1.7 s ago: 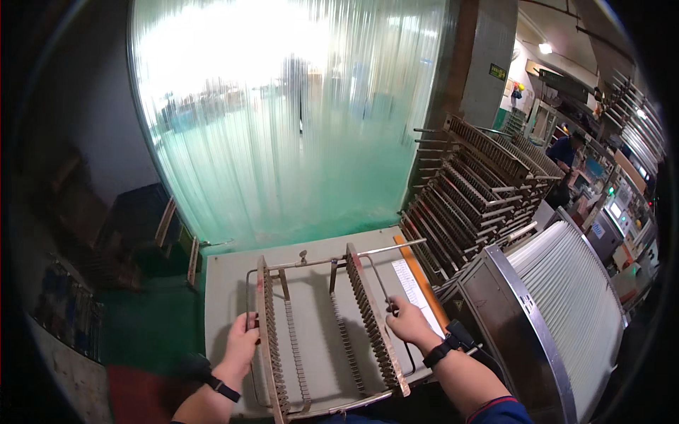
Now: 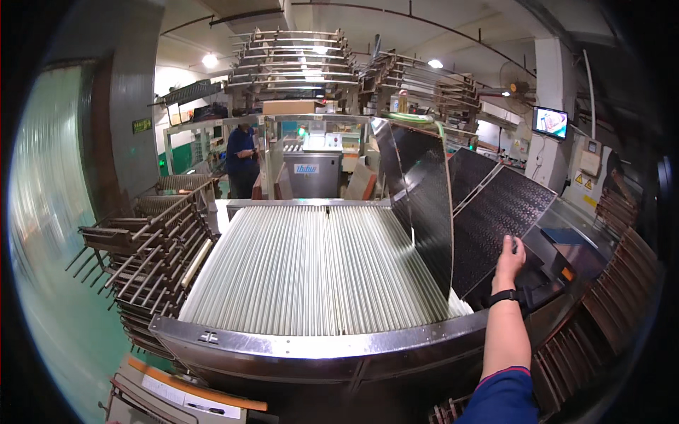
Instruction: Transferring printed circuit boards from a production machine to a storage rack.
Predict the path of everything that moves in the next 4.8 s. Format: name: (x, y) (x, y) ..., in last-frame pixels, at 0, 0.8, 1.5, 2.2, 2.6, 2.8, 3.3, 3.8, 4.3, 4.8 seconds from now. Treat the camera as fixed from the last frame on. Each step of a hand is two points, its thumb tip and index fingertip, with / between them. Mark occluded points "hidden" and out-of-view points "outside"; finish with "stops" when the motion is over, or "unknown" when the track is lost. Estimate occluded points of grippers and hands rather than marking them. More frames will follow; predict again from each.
bunch of black circuit boards: (493, 217) (462, 204) (476, 214) (364, 144) (122, 226) (57, 307) hidden hidden hidden hidden
left hand: outside (186, 406)/(184, 395) (204, 382)/(202, 376) (269, 315)/(256, 303) (108, 408)/(104, 386) unknown
right hand: (503, 237)/(511, 236) (479, 241)/(496, 225) (497, 222)/(499, 222) (477, 157)/(461, 149) (261, 215)/(248, 184) (159, 210)/(144, 191) (73, 312)/(68, 296) (88, 340)/(81, 318) (123, 366)/(113, 355) (126, 378)/(124, 375)

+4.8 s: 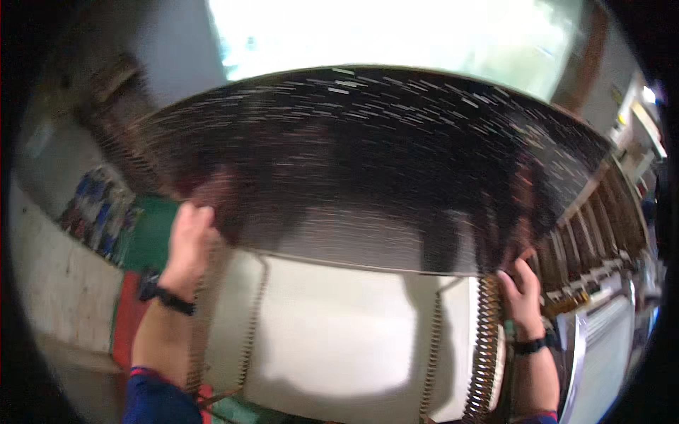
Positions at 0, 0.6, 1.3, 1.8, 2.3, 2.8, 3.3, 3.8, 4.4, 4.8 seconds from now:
bunch of black circuit boards: (371, 170) (387, 167) (346, 176) (359, 252) (347, 249) (386, 255) stops
left hand: (202, 206)/(207, 203) (190, 206)/(202, 189) (199, 211)/(204, 193) (189, 205)/(199, 188) (181, 196)/(205, 208) (414, 194)/(414, 189) (406, 240)/(383, 230) (404, 239)/(404, 224) (388, 234)/(375, 224) (517, 212)/(517, 206)
right hand: (499, 273)/(501, 269) (490, 269)/(490, 260) (506, 272)/(508, 272) (497, 271)/(502, 261) (507, 288)/(503, 268) (460, 332)/(468, 327) (458, 329)/(465, 326) (456, 329)/(463, 326) (453, 325)/(458, 322) (481, 329)/(496, 306)

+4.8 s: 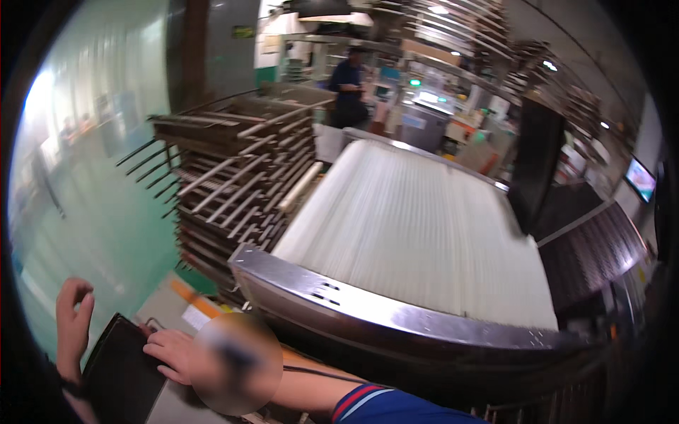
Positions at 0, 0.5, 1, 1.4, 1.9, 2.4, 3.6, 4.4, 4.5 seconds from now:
bunch of black circuit boards: (589, 254) (589, 254) (579, 262) (591, 254) (585, 221) (609, 193) hidden hidden hidden
left hand: (89, 304)/(88, 298) (153, 399)/(158, 395) (383, 305)/(381, 305) (419, 293)/(417, 295) (428, 295)/(424, 298) (446, 282)/(441, 272) unknown
right hand: (168, 372)/(154, 353) (555, 262)/(572, 250) (591, 305)/(588, 305) (615, 276)/(610, 272) (604, 222)/(604, 224) (648, 216)/(642, 213) (630, 264)/(622, 213) (229, 388)/(226, 382) (222, 387)/(220, 381)

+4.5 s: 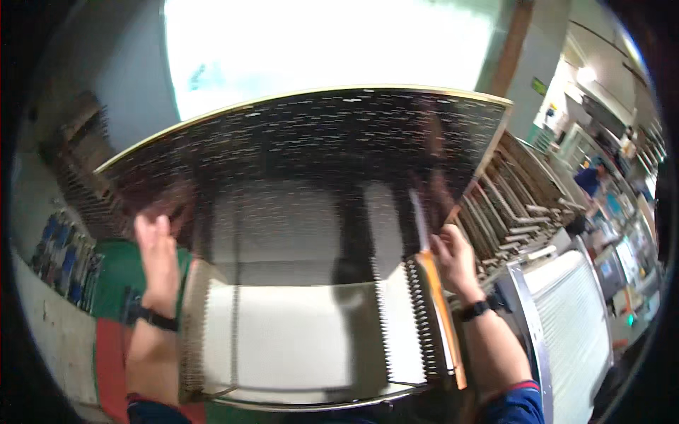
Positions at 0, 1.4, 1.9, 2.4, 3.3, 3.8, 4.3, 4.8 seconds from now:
bunch of black circuit boards: (313, 175) (309, 252) (358, 267) stops
left hand: (161, 216)/(156, 204) (180, 228)/(176, 213) unknown
right hand: (436, 239)/(438, 236) (431, 251)/(431, 248) (579, 349)/(593, 349) unknown

